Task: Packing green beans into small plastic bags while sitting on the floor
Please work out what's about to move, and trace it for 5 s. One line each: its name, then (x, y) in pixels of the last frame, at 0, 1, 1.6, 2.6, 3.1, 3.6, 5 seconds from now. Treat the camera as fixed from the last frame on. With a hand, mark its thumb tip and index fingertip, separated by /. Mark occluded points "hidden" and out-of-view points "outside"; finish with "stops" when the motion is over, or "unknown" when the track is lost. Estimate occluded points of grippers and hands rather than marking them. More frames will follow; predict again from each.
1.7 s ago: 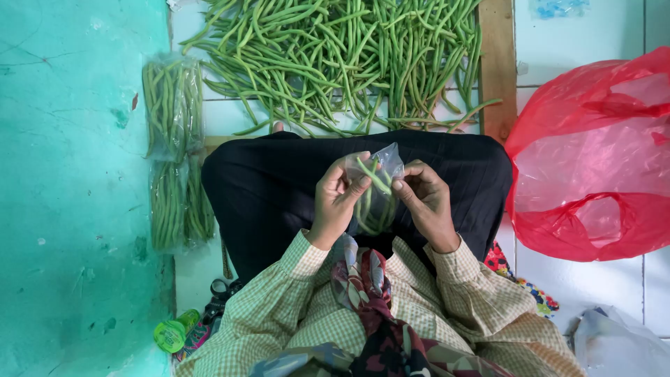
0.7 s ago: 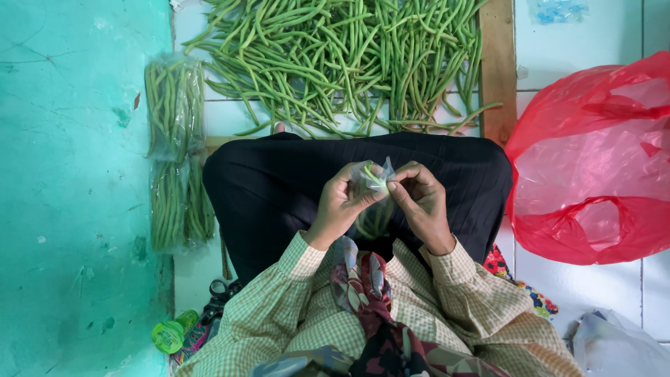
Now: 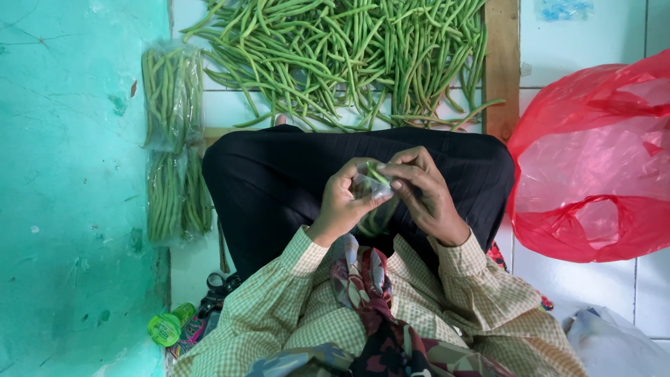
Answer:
left hand: (392, 193)/(382, 168) (391, 194)/(382, 169) (397, 191)/(383, 157) (393, 189)/(383, 162) (399, 195)/(389, 170) (395, 198)/(386, 180) (367, 172)/(379, 167)
right hand: (394, 178)/(381, 164) (393, 194)/(400, 183) (389, 197)/(396, 191) (390, 190)/(406, 189) (399, 192)/(414, 182) (410, 199)/(427, 197) (361, 220)/(363, 186)

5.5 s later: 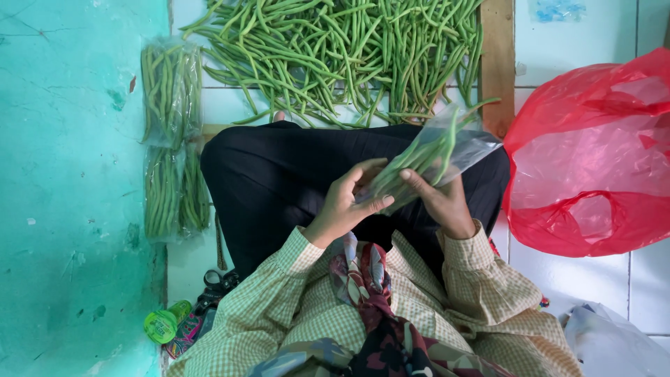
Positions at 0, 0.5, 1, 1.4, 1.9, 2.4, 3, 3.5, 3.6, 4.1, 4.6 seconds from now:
clear plastic bag of green beans: (426, 160) (442, 155) (447, 153) (444, 153) (443, 153) (441, 164) (376, 158) (372, 152) (376, 155) (438, 146) (374, 122)
left hand: (393, 197)/(386, 159) (394, 192)/(393, 177) (399, 206)/(389, 186) (397, 203)/(386, 190) (381, 182)/(385, 174) (363, 170)/(383, 167) (342, 155)/(344, 146) (338, 154)/(340, 147) (349, 149)/(350, 138) (334, 167)/(370, 157) (370, 179)/(370, 156)
right hand: (397, 173)/(404, 162) (418, 162)/(428, 157) (422, 154)/(433, 151) (423, 162)/(431, 158) (433, 157)/(442, 151) (415, 168)/(417, 156) (421, 168)/(416, 145) (392, 224)/(420, 150) (390, 196)/(405, 164) (481, 139)/(466, 140) (438, 91)/(417, 79)

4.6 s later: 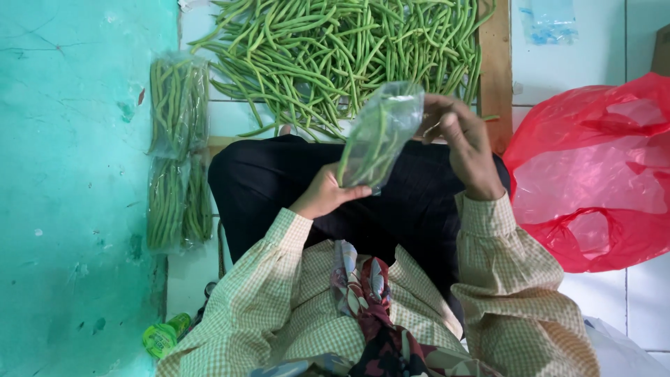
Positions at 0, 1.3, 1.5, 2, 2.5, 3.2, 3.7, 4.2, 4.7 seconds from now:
clear plastic bag of green beans: (379, 138) (319, 80) (320, 79) (339, 90) (346, 100) (358, 104) (362, 116) (346, 120) (343, 118)
long green bean: hidden (430, 77) (433, 85) (474, 49) (475, 27) (374, 60) (346, 98) hidden hidden
left hand: (375, 194)/(375, 171) (343, 132)/(333, 121) (344, 132)/(333, 122) (347, 143)/(336, 130) (345, 153)/(337, 133) (346, 154)/(339, 123) (350, 158)/(345, 138) (353, 157)/(347, 138) (355, 158)/(347, 133)
right hand: (445, 113)/(423, 100) (440, 75)/(436, 72) (452, 77)/(444, 81) (505, 42)/(500, 51) (514, 29)/(517, 19) (378, 58)/(356, 65) (364, 98)/(344, 84) (346, 95)/(336, 87) (325, 99)/(318, 101)

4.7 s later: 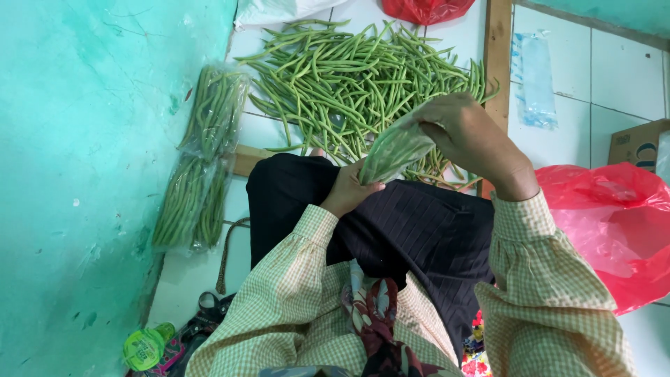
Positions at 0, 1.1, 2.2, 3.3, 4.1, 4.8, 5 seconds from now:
clear plastic bag of green beans: (401, 147) (414, 169) (421, 185) (424, 175) (405, 152) (401, 155) (395, 158)
left hand: (391, 185)/(385, 162) (390, 180)/(377, 164) (452, 158)/(457, 148) (447, 154)/(438, 171) (432, 152)/(421, 141) (435, 136)/(424, 130) (408, 134)/(401, 128)
right hand: (414, 125)/(406, 126) (397, 182)/(396, 185) (401, 202)/(404, 199) (411, 202)/(408, 196) (408, 194)/(399, 192) (397, 204)/(392, 197) (395, 205)/(391, 199)

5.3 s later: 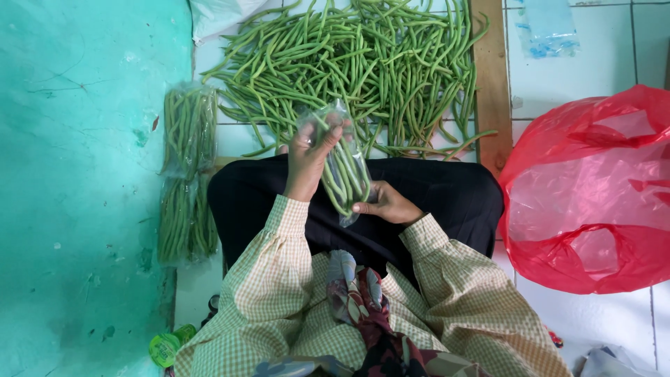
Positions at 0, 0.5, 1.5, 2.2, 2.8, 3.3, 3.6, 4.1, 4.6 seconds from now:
clear plastic bag of green beans: (338, 162) (358, 200) (396, 178) (387, 204) (371, 207) (375, 201) (376, 204) (366, 215) (363, 204)
left hand: (343, 127)/(340, 117) (365, 163)/(371, 158) (370, 235)/(376, 233) (371, 277)/(370, 260) (364, 276)/(361, 262) (359, 245)/(359, 242) (355, 248)/(353, 255) (356, 242)/(356, 238) (358, 257)/(357, 230)
right hand: (346, 209)/(343, 200) (352, 218)/(353, 217) (394, 198)/(388, 199) (396, 210)/(381, 213) (382, 212)/(368, 207) (362, 217)/(365, 214) (372, 209)/(368, 205) (353, 213)/(356, 204) (343, 186)/(350, 175)

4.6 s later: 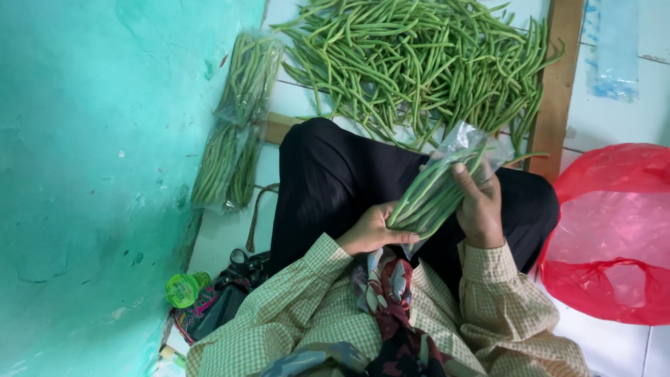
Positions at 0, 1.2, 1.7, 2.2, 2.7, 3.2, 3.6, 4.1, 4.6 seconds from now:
clear plastic bag of green beans: (443, 186) (216, 156) (231, 150) stops
empty clear plastic bag: hidden hidden hidden hidden hidden hidden hidden (624, 235) (478, 143)
left hand: (421, 238)/(422, 212) (218, 194)/(175, 196) (247, 179)/(216, 164) (385, 79)/(381, 48) (416, 165)/(419, 154) (488, 156)/(495, 139) (563, 237)/(565, 223) (559, 228)/(570, 212) (475, 143)/(481, 120)
right hand: (447, 161)/(453, 153) (225, 137)/(221, 113) (223, 139)/(208, 109) (436, 131)/(452, 116) (426, 150)/(425, 145) (516, 159)/(524, 153) (551, 220)/(564, 208) (656, 248)/(654, 244) (449, 170)/(447, 167)

